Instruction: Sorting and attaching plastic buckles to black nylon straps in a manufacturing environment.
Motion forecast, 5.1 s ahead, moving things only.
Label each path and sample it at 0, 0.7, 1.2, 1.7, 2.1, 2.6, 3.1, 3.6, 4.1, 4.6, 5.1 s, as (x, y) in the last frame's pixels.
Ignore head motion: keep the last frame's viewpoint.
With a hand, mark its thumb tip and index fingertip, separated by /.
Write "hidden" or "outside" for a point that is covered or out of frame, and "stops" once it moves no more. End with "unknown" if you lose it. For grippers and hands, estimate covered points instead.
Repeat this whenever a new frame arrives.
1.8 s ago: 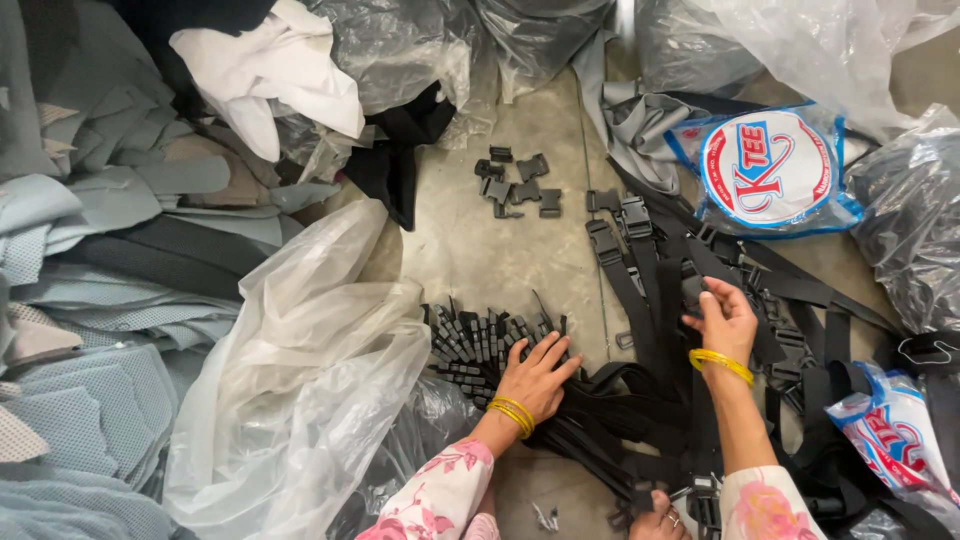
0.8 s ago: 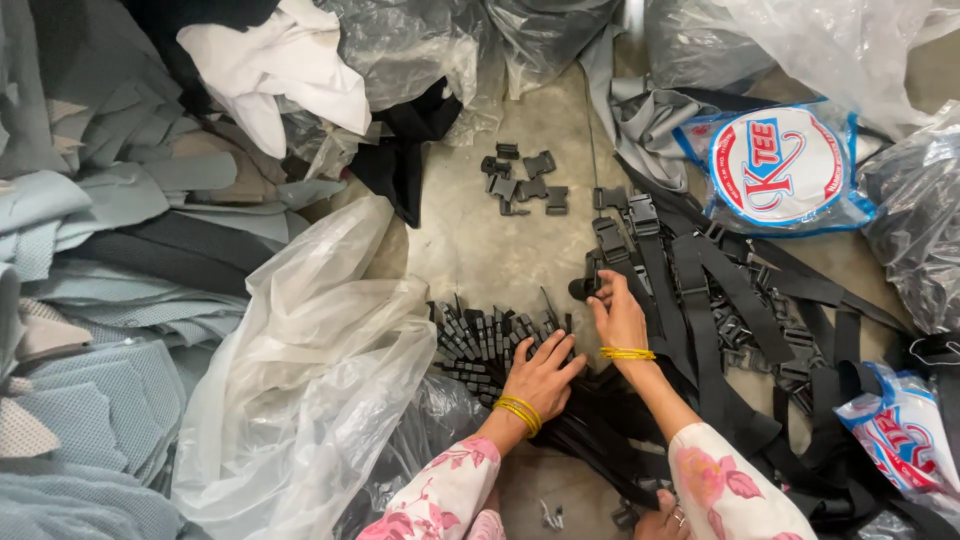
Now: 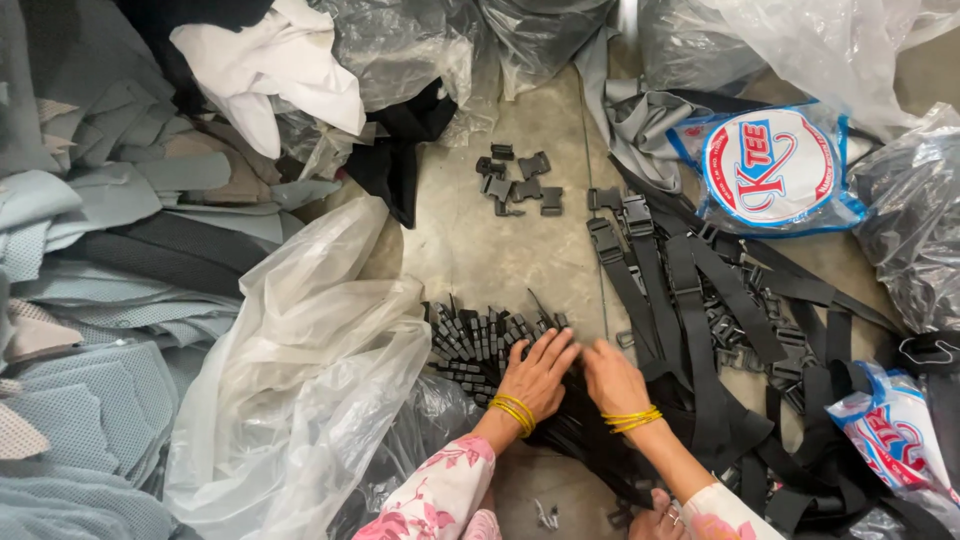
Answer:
black strap with buckle: (605, 240) (600, 240) (615, 298) (615, 298) (627, 298) (579, 351) hidden hidden hidden hidden hidden
black strap with buckle: (638, 216) (625, 226) (557, 328) hidden hidden hidden hidden hidden hidden hidden hidden
black strap with buckle: hidden hidden (626, 217) (626, 217) (626, 217) (626, 217) (627, 221) (589, 296) (578, 344) hidden hidden
black strap with buckle: hidden hidden hidden hidden hidden hidden hidden (625, 230) (625, 230) (624, 232) (593, 249)
left hand: (555, 383)/(574, 342) (554, 384)/(572, 361) (554, 382)/(570, 353) (554, 381)/(575, 352) (554, 382)/(575, 351) (552, 384)/(581, 350) (553, 387)/(576, 359) (558, 385)/(579, 359) (574, 382)/(590, 352) (577, 376)/(577, 349) (578, 375)/(576, 350)
right hand: (592, 363)/(583, 347) (599, 269)/(607, 243) (576, 342)/(574, 326) (603, 336)/(602, 322) (621, 316)/(637, 301) (583, 360)/(581, 345) (611, 247)/(639, 213) (598, 310)/(609, 299) (587, 360)/(583, 347) (614, 256)/(643, 233) (609, 271)/(603, 255)

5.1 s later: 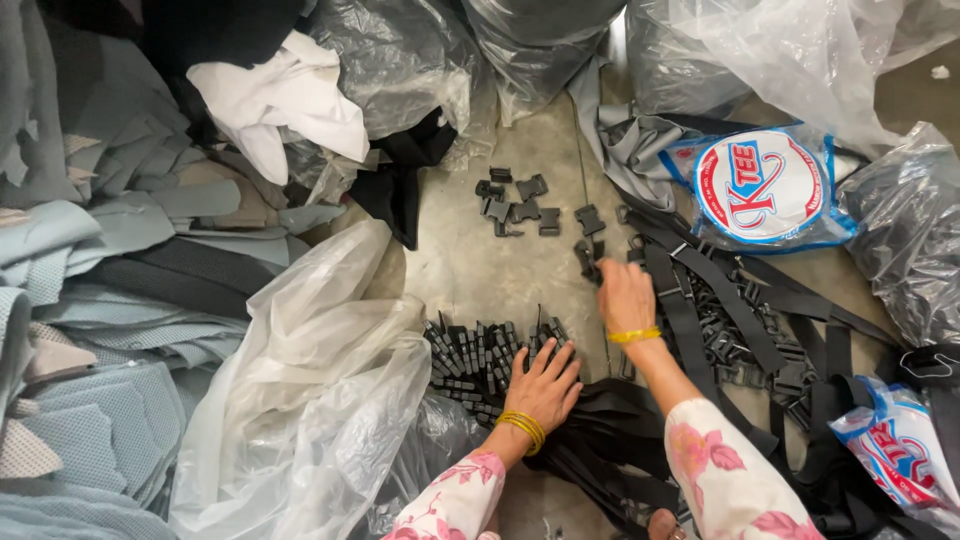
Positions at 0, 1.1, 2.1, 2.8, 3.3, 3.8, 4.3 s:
black strap with buckle: hidden (643, 281) (647, 283) (578, 340) hidden hidden hidden
black strap with buckle: hidden hidden hidden hidden (672, 251) (664, 252) (588, 353)
left hand: (578, 385)/(576, 361) (576, 388)/(584, 354) (578, 390)/(582, 364) (582, 386)/(584, 351) (580, 387)/(586, 358) (580, 386)/(585, 359) (576, 386)/(590, 347)
right hand: (607, 283)/(601, 267) (658, 301)/(686, 279) (640, 307)/(664, 289) (589, 362)/(591, 348) (652, 277)/(656, 267) (665, 254)/(676, 246) (587, 369)/(587, 346)

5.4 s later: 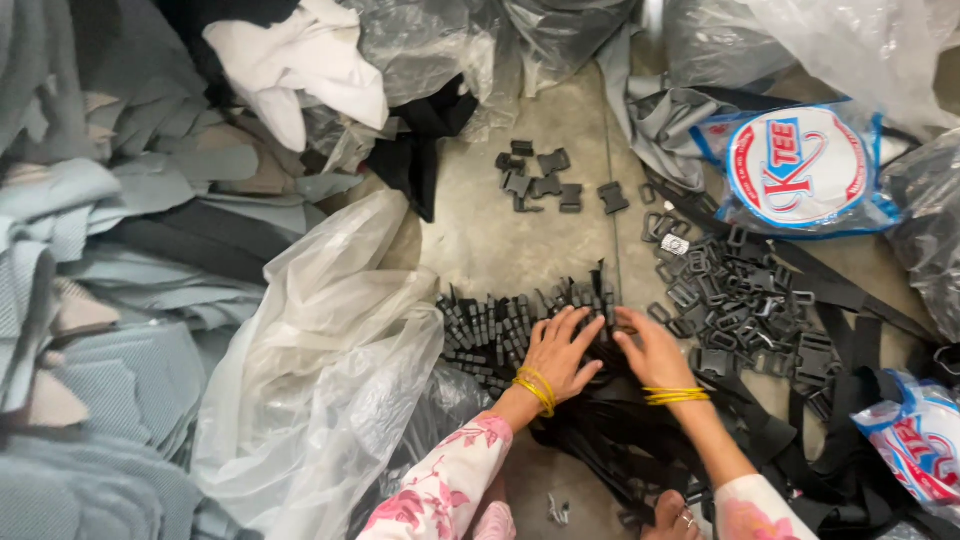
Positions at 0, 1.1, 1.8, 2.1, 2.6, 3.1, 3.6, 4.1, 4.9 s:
bundle of black buckled straps: (543, 357) (546, 326) (513, 264) (521, 263) (526, 263) (536, 262) (519, 260) stops
black side-release buckle: hidden hidden hidden hidden hidden hidden hidden (724, 319) (723, 382)
black nylon strap: hidden hidden hidden hidden hidden hidden (830, 417) outside (850, 449)
left hand: (596, 364)/(598, 318) (564, 337)/(556, 332) (530, 293)/(505, 272) (549, 299)/(513, 266) (543, 291)/(515, 260) (556, 290)/(526, 256) (535, 295)/(493, 256) (718, 334)/(737, 297) (708, 368)/(715, 364)
right hand: (619, 335)/(619, 310) (568, 355)/(576, 317) (550, 308)/(543, 277) (534, 356)/(537, 323) (702, 387)/(706, 370) (662, 476)/(666, 462) (790, 435)/(788, 393) outside (871, 464)/(871, 446)

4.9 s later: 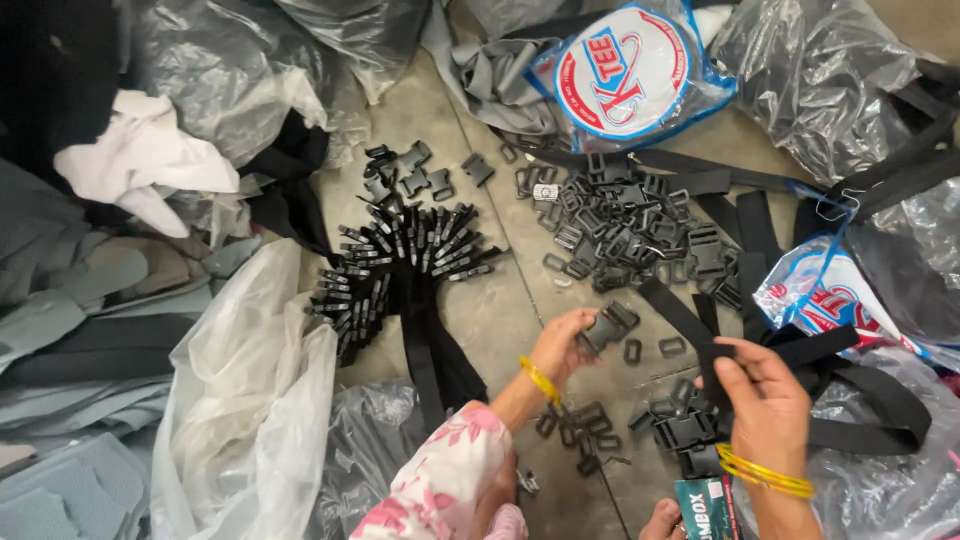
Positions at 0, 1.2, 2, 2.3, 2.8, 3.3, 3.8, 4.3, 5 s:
black side-release buckle: (607, 327) (592, 367) (591, 370) (593, 376) (591, 362) (591, 366) (591, 386) (588, 378) (545, 295)
black nylon strap: (705, 353) (561, 495) outside (495, 523) (523, 457) (557, 394) (571, 404) (494, 478) (453, 425)
left hand: (588, 319)/(599, 312) (580, 365)/(575, 343) (602, 377)/(596, 347) (605, 393)/(604, 355) (591, 364)/(590, 346) (599, 379)/(593, 357) (581, 376)/(580, 352) (561, 346)/(550, 325) (515, 388)/(520, 378)
right hand: (724, 360)/(721, 343) (625, 385)/(623, 366) (609, 421)/(599, 410) (604, 417)/(592, 411) (625, 381)/(639, 367) (616, 377)/(632, 372) (587, 409)/(608, 375) (582, 403)/(595, 375) (531, 317)/(551, 325)

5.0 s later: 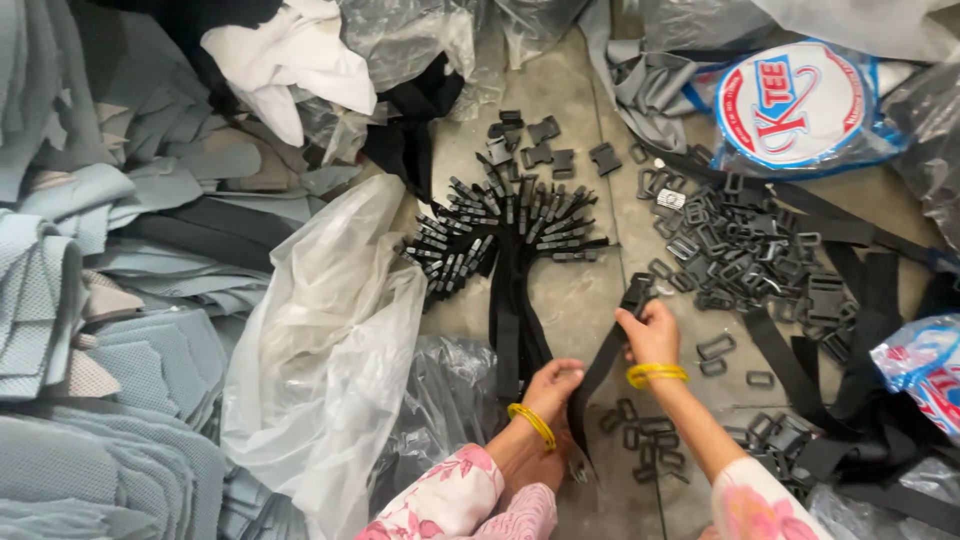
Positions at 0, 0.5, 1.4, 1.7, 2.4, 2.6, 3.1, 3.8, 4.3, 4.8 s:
black side-release buckle: (639, 293) (562, 272) hidden hidden hidden hidden hidden hidden hidden hidden
black nylon strap: (597, 368) (609, 360) (686, 364) (686, 364) (686, 364) (686, 364) hidden hidden hidden hidden
crumpled K-Tee plastic packet: (922, 372) (922, 372) outside outside stops
clear bag of grey material: (893, 510) (893, 510) (893, 510) (893, 510) outside outside outside stops
bunch of plain black straps: hidden hidden hidden hidden outside outside (686, 398) (802, 300) (829, 266) (781, 316)
left hand: (581, 374)/(586, 367) (554, 361)/(552, 330) (588, 374)/(591, 343) (593, 375)/(597, 345) (602, 380)/(607, 350) (632, 391)/(638, 359) (695, 341)/(711, 361) (809, 254)/(792, 219) (772, 215)/(789, 210) (766, 281)/(801, 271)
right hand: (619, 310)/(636, 323) (552, 286)/(566, 264) outside (949, 417)/outside outside outside (766, 365)/(765, 360) (805, 326)/(814, 308) outside (814, 317)/(822, 298)

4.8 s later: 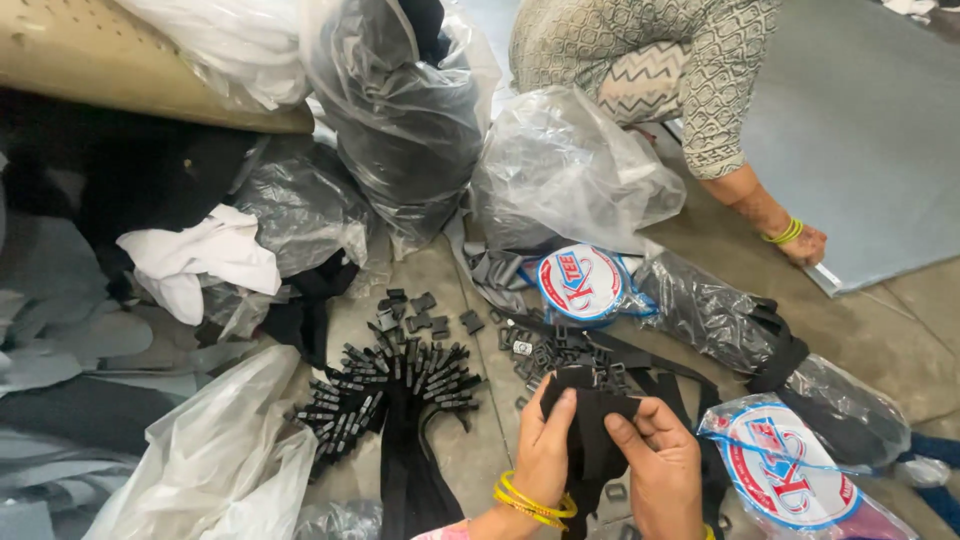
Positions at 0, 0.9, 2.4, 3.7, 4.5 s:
bunch of plain black straps: (593, 420) (581, 422) (578, 449) (491, 398) (518, 426)
black nylon strap: hidden hidden hidden outside (715, 454)
left hand: (571, 393)/(590, 385) (561, 394)/(583, 378) (600, 442)/(603, 431) (464, 353)/(486, 370) (519, 398)/(533, 420)
right hand: (614, 420)/(615, 406) (603, 423)/(598, 400) (596, 456)/(591, 432) (673, 485)/(670, 487) (716, 447)/(720, 447)

